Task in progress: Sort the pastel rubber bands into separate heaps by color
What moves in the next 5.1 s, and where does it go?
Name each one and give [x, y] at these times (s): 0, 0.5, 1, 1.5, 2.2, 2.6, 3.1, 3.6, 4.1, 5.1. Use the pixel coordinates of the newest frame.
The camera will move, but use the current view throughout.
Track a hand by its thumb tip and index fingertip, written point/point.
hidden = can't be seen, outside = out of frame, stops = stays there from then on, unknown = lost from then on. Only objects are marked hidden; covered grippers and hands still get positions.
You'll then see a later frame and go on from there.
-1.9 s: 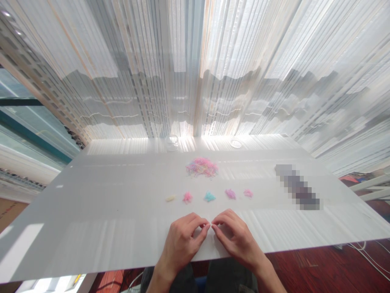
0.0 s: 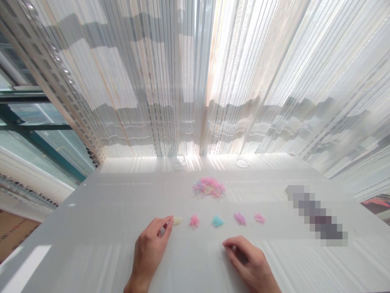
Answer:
pink-purple rubber band: [221, 244] [223, 243] [223, 244] [225, 214] [217, 205] [215, 210] [215, 209] [216, 210] [208, 208] [234, 197]
left hand: [171, 221]/[172, 220] [170, 224]/[173, 220] [174, 225]/[178, 218] [185, 208]/[178, 225] [214, 213]/[212, 205] [212, 212]/[213, 212] [209, 212]/[212, 212] [209, 211]/[212, 211] [201, 209]/[204, 211] [205, 212]/[206, 214]
right hand: [228, 247]/[224, 248] [229, 246]/[226, 247] [229, 246]/[226, 247] [232, 216]/[229, 218] [225, 206]/[221, 206] [224, 213]/[219, 211] [222, 212]/[219, 209] [222, 213]/[218, 212] [222, 212]/[217, 211] [239, 197]/[236, 199]

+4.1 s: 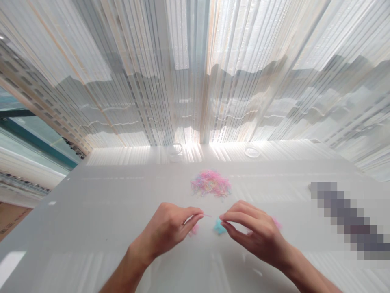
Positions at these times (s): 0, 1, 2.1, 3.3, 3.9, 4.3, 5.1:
pink-purple rubber band: [208, 216] [243, 199] [247, 209] hidden hidden hidden hidden
left hand: [199, 216]/[203, 218] [204, 220]/[205, 222] [203, 219]/[202, 222] [200, 186]/[203, 180] [203, 180]/[204, 184] [205, 180]/[206, 183] [215, 172]/[213, 175]
right hand: [227, 223]/[220, 223] [249, 201]/[245, 202] [254, 208]/[249, 212] [222, 184]/[216, 181] [219, 180]/[215, 180] [216, 181]/[212, 181] [213, 179]/[215, 179]

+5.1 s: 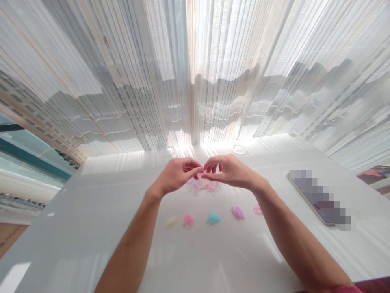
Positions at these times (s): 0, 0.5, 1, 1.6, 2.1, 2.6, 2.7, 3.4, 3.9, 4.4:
purple rubber band: [202, 173] [204, 172] [203, 174] [216, 247] [213, 250] [212, 252] [211, 253] [213, 250] [213, 247] [241, 213]
left hand: [204, 170]/[203, 173] [203, 175]/[204, 175] [202, 179]/[203, 181] [210, 252]/[213, 256] [208, 256]/[210, 257] [208, 255]/[212, 256] [208, 254]/[211, 256] [207, 252]/[210, 252] [206, 252]/[208, 248] [205, 251]/[209, 247]
right hand: [203, 176]/[205, 176] [206, 173]/[207, 176] [207, 176]/[207, 181] [224, 247]/[221, 246] [218, 256]/[216, 257] [217, 256]/[214, 259] [217, 256]/[214, 259] [219, 255]/[217, 258] [224, 251]/[222, 255] [243, 214]/[242, 215]

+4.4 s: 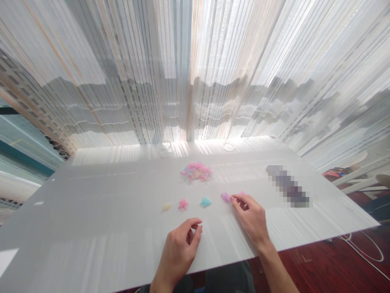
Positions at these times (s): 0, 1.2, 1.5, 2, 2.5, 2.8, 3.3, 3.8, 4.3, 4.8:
blue rubber band: hidden hidden hidden hidden hidden hidden hidden [194, 180] [207, 222] [206, 224]
pink-purple rubber band: hidden hidden hidden hidden hidden hidden hidden [194, 180] [207, 222] [206, 224]
left hand: [198, 228]/[201, 225] [200, 228]/[202, 227] [200, 228]/[202, 227] [200, 229]/[202, 229] [196, 208]/[199, 208] [187, 173]/[189, 171] [188, 169]/[188, 173] [191, 181]/[191, 183] [204, 226]/[206, 225] [202, 228]/[205, 226]
right hand: [231, 197]/[229, 199] [232, 201]/[227, 199] [230, 199]/[226, 196] [232, 198]/[227, 194] [233, 203]/[229, 206] [231, 204]/[227, 209] [230, 204]/[226, 209] [230, 205]/[227, 209] [214, 226]/[211, 220] [213, 225]/[212, 228]

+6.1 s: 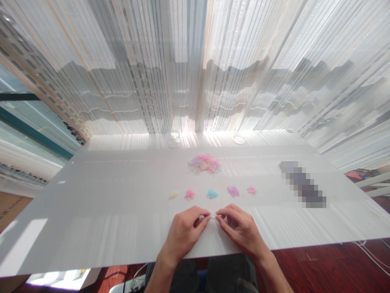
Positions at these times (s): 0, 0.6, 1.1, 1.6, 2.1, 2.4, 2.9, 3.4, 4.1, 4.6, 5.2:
blue rubber band: [213, 214] [214, 213] [214, 214] [214, 214] [214, 216] [213, 216] [213, 216] [214, 217] [215, 215] [217, 212] [217, 193]
right hand: [219, 216]/[217, 218] [219, 215]/[216, 217] [220, 215]/[217, 218] [219, 215]/[217, 219] [218, 218]/[214, 219] [219, 217]/[215, 219] [218, 220]/[214, 217] [218, 219]/[215, 221] [219, 216]/[217, 218] [221, 211]/[219, 214] [220, 194]/[218, 195]

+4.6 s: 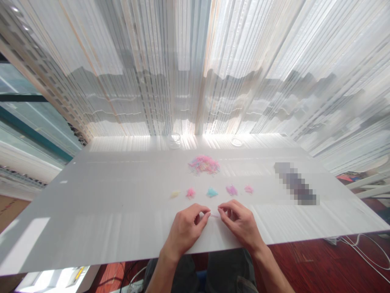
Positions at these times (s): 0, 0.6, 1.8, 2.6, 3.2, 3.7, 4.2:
blue rubber band: [217, 210] [216, 192] [217, 192] [216, 193] hidden hidden hidden
right hand: [220, 209]/[219, 212] [220, 193]/[218, 194] [222, 192]/[219, 194] [221, 194]/[217, 194] [219, 216]/[216, 216] stops

